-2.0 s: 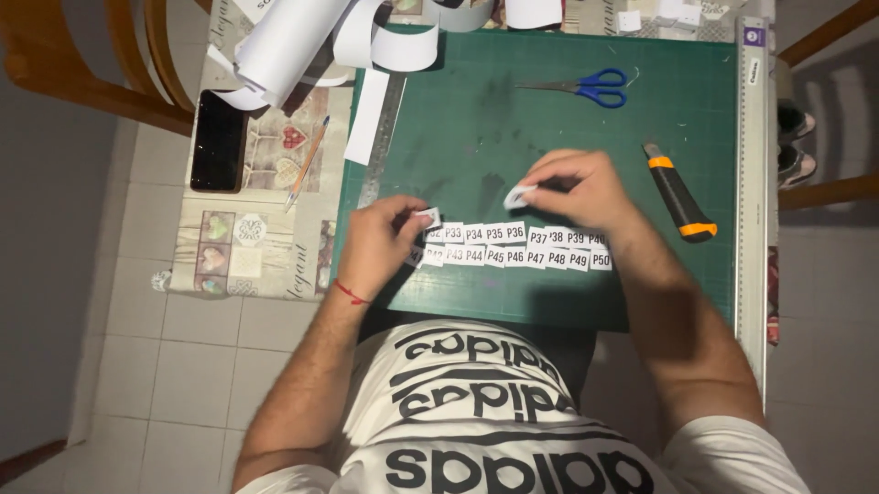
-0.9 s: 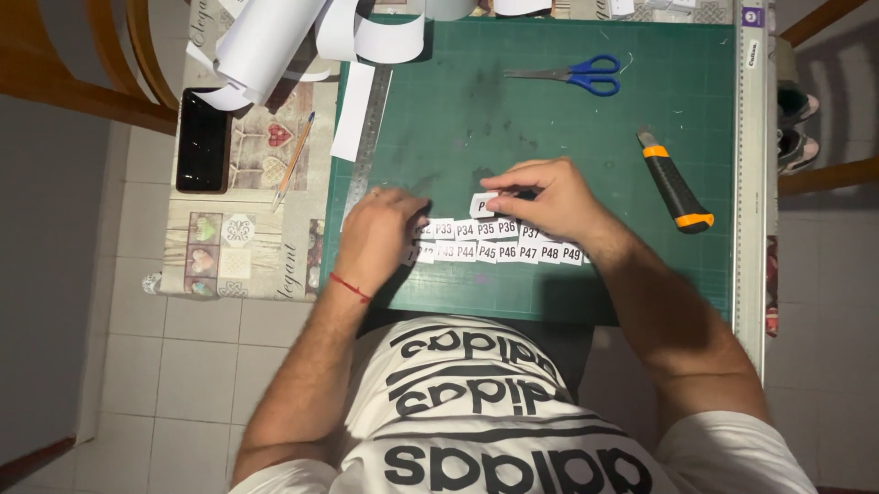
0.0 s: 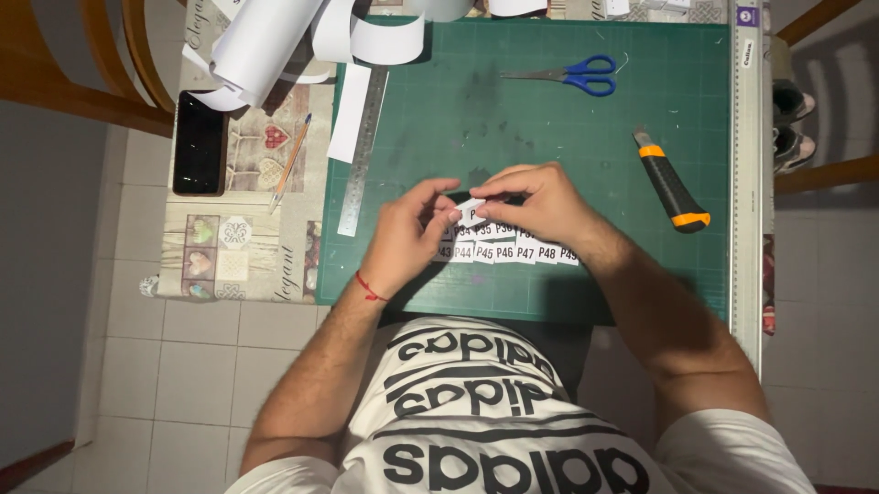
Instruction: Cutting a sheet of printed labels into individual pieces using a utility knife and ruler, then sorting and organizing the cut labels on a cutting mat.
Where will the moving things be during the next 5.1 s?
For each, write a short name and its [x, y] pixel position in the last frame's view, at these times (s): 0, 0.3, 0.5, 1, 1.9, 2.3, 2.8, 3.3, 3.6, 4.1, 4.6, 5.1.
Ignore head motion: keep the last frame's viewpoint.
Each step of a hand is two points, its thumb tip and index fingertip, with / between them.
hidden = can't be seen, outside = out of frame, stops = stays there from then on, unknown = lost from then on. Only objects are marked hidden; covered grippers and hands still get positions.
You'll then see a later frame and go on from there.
stack of white paper labels: [472, 213] [472, 213] [478, 209] [478, 214] [478, 211] [489, 202] [483, 208] [485, 208] [487, 205] [501, 194] [489, 206] [497, 210]
white label P34: [461, 232] [461, 232] [461, 232] [461, 232] [461, 232] [461, 232] [473, 211] hidden hidden hidden hidden hidden
white label P35: [482, 231] [482, 231] [482, 231] [482, 231] [482, 231] [482, 231] [482, 231] [482, 231] [482, 231] [482, 231] [479, 209] hidden
left hand: [456, 213]/[460, 184] [458, 211]/[459, 172] [443, 220]/[447, 208] [435, 224]/[435, 216] [466, 213]/[467, 196] [462, 230]/[458, 221] [475, 214]/[472, 200] [481, 205]/[474, 173] [471, 198]/[468, 177] [477, 228]/[474, 222] [482, 210]/[478, 190] [491, 208]/[485, 174]
right hand: [477, 214]/[475, 194] [476, 215]/[475, 198] [484, 209]/[481, 194] [482, 215]/[478, 202] [482, 214]/[480, 200] [492, 201]/[490, 189] [490, 211]/[488, 199] [489, 212]/[486, 196] [491, 208]/[489, 189] [504, 197]/[503, 181] [497, 209]/[492, 195] [504, 210]/[498, 200]

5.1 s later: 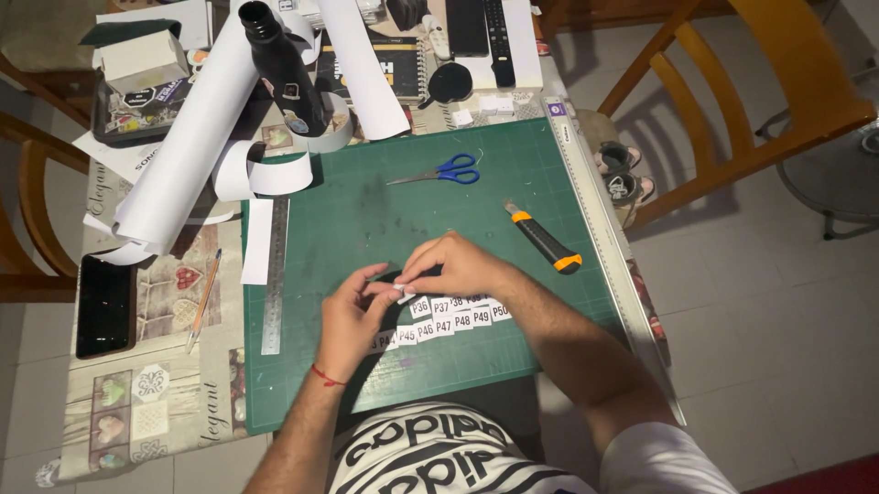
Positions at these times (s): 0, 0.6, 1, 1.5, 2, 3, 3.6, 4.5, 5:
stack of white paper labels: [404, 292] [413, 267] [412, 265] [413, 282] [406, 282] [418, 265] [425, 267] [419, 278] [434, 257]
white label P36: [420, 307] [420, 307] [420, 307] [405, 296] hidden hidden hidden hidden hidden
white label P37: [441, 307] [441, 307] [441, 307] [441, 307] [441, 307] [441, 307] [441, 307] [409, 281] hidden
left hand: [398, 292]/[386, 265] [410, 310]/[405, 302] [407, 310]/[406, 300] [404, 303]/[400, 299] [398, 285]/[391, 273] [411, 288]/[411, 283] [433, 317]/[430, 296] [407, 279]/[401, 266] [433, 279]/[431, 270]
right hand: [408, 291]/[400, 283] [415, 268]/[411, 258] [415, 266]/[410, 256] [417, 281]/[411, 272] [411, 282]/[404, 274] [422, 266]/[416, 254] [428, 269]/[421, 257] [422, 280]/[415, 267] [438, 259]/[434, 245]

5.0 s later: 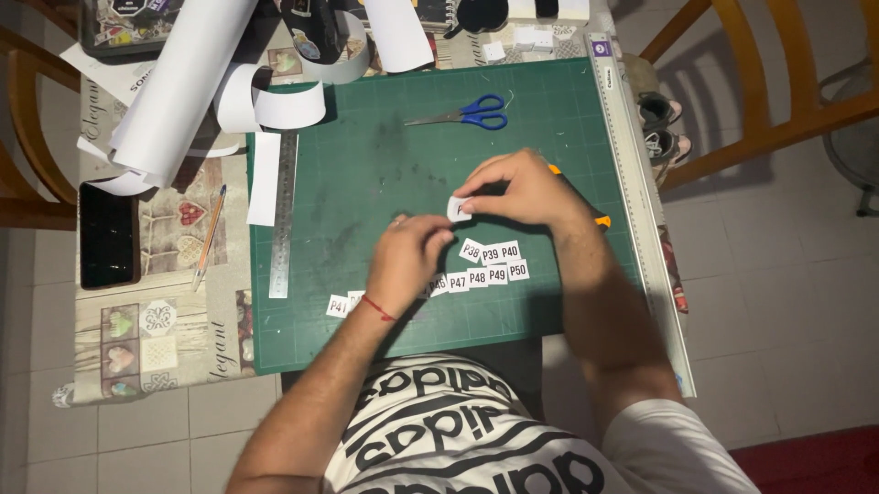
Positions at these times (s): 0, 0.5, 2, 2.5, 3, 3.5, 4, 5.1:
stack of white paper labels: [459, 209] [467, 209] [479, 208] [469, 213] [492, 180] [489, 183] [448, 212] [443, 217]
white label P39: [490, 255] [490, 255] [467, 227] [464, 220] hidden hidden hidden hidden
white label P40: [510, 251] [510, 251] [510, 251] [510, 251] [510, 251] [474, 218] hidden hidden
left hand: [453, 232]/[452, 222] [461, 242]/[460, 239] [457, 224]/[460, 220] [458, 210]/[450, 187] [508, 253]/[501, 247] [459, 214]/[465, 214] [438, 205]/[432, 188] [432, 220]/[443, 211]
right hand: [462, 211]/[459, 196] [471, 214]/[462, 196] [482, 210]/[476, 196] [473, 217]/[467, 201] [495, 184]/[491, 165] [491, 186]/[488, 167] [453, 213]/[447, 199] [450, 223]/[448, 213]

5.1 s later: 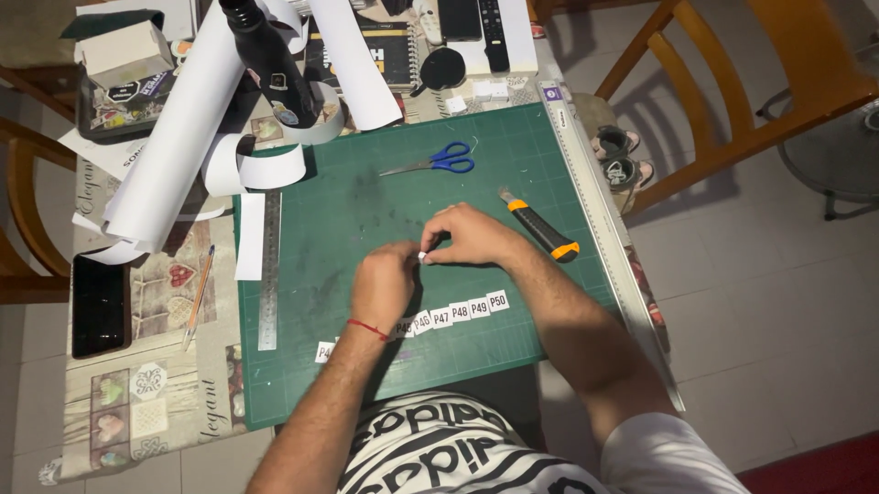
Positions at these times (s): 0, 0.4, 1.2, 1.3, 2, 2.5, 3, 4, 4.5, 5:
stack of white paper labels: [422, 257] [416, 257] [415, 252] [415, 253] [416, 249] [418, 252] [418, 255] [420, 261] [399, 258] [406, 272]
left hand: [412, 261]/[422, 251] [408, 264]/[403, 228] [404, 252]/[399, 235] [405, 252]/[399, 235] [417, 249]/[399, 236] [414, 250]/[398, 238] [409, 249]/[396, 235] [411, 261]/[411, 261] [393, 261]/[390, 257] [321, 331]/[320, 316]
right hand: [428, 262]/[425, 253] [428, 272]/[415, 254] [421, 271]/[411, 247] [421, 271]/[412, 247] [420, 267]/[415, 254] [422, 270]/[417, 257] [422, 270]/[414, 259] [426, 278]/[413, 256] [403, 264]/[398, 250] [410, 274]/[408, 261]

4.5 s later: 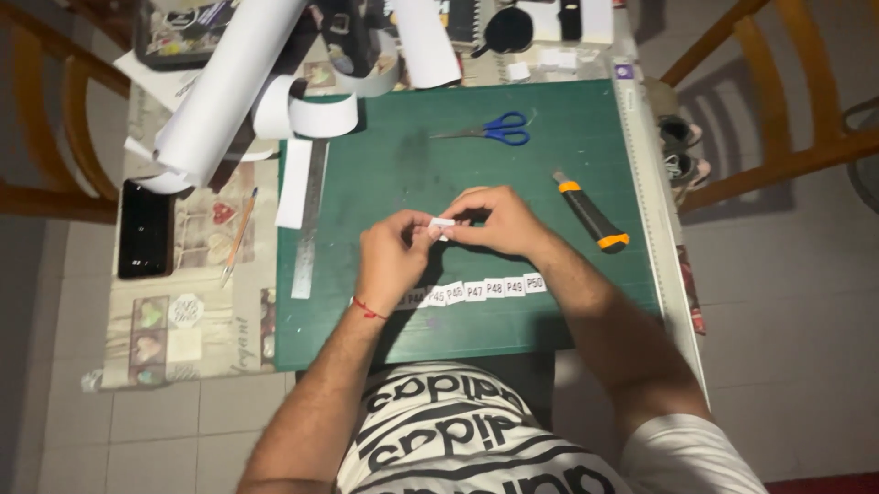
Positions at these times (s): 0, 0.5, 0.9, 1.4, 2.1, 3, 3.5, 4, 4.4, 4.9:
stack of white paper labels: [442, 226] [448, 241] [419, 312] [402, 342] [404, 342] [402, 344] [431, 332] [430, 335] [428, 337] [436, 340]
white label P41: [356, 308] [356, 308] [351, 317] [392, 344] hidden hidden hidden hidden hidden hidden
white label P42: hidden [375, 309] [375, 309] [375, 309] [375, 309] [396, 345] hidden hidden hidden hidden
white label P43: hidden [394, 306] [394, 306] [394, 306] [394, 306] [394, 306] [394, 306] [424, 331] hidden hidden
left hand: [435, 228]/[433, 224] [355, 288]/[355, 273] [347, 317]/[349, 313] [390, 343]/[388, 315] [362, 311]/[362, 297] [397, 342]/[402, 332] [393, 313]/[390, 300] [425, 334]/[428, 329] [411, 317]/[419, 307] [411, 311]/[412, 308]
right hand: [446, 233]/[443, 218] [452, 244]/[452, 231] [422, 317]/[421, 305] [408, 346]/[404, 333] [411, 344]/[410, 332] [410, 342]/[406, 335] [438, 332]/[435, 327] [435, 337]/[431, 334] [431, 338]/[427, 338] [442, 339]/[441, 342]

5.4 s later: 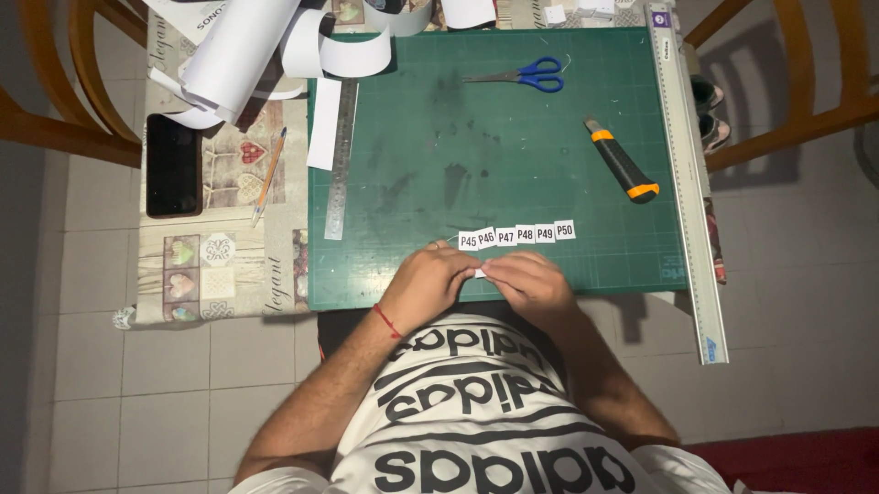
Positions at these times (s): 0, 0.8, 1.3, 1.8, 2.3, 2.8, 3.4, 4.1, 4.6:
stack of white paper labels: [479, 273] [489, 269] [490, 269] [493, 270] [498, 267] [509, 264] [515, 262] [533, 258] [547, 259]
white label P45: [468, 240] [489, 259] hidden hidden hidden hidden hidden hidden hidden
white label P47: [505, 236] [505, 236] [505, 236] [505, 236] [505, 236] [505, 236] [512, 253] hidden hidden
left hand: [478, 271]/[482, 272] [484, 261]/[486, 258] [484, 248]/[490, 245] [481, 241]/[483, 238] [491, 260]/[502, 260] [499, 244]/[501, 231] [509, 256]/[517, 256] [517, 238]/[518, 236] [538, 238]/[537, 231]
right hand: [486, 272]/[483, 272] [496, 269]/[493, 271] [496, 268]/[491, 272] [498, 273]/[494, 269] [501, 268]/[498, 262] [513, 265]/[511, 264] [522, 261]/[519, 258] [538, 258]/[536, 256] [550, 261]/[548, 256]

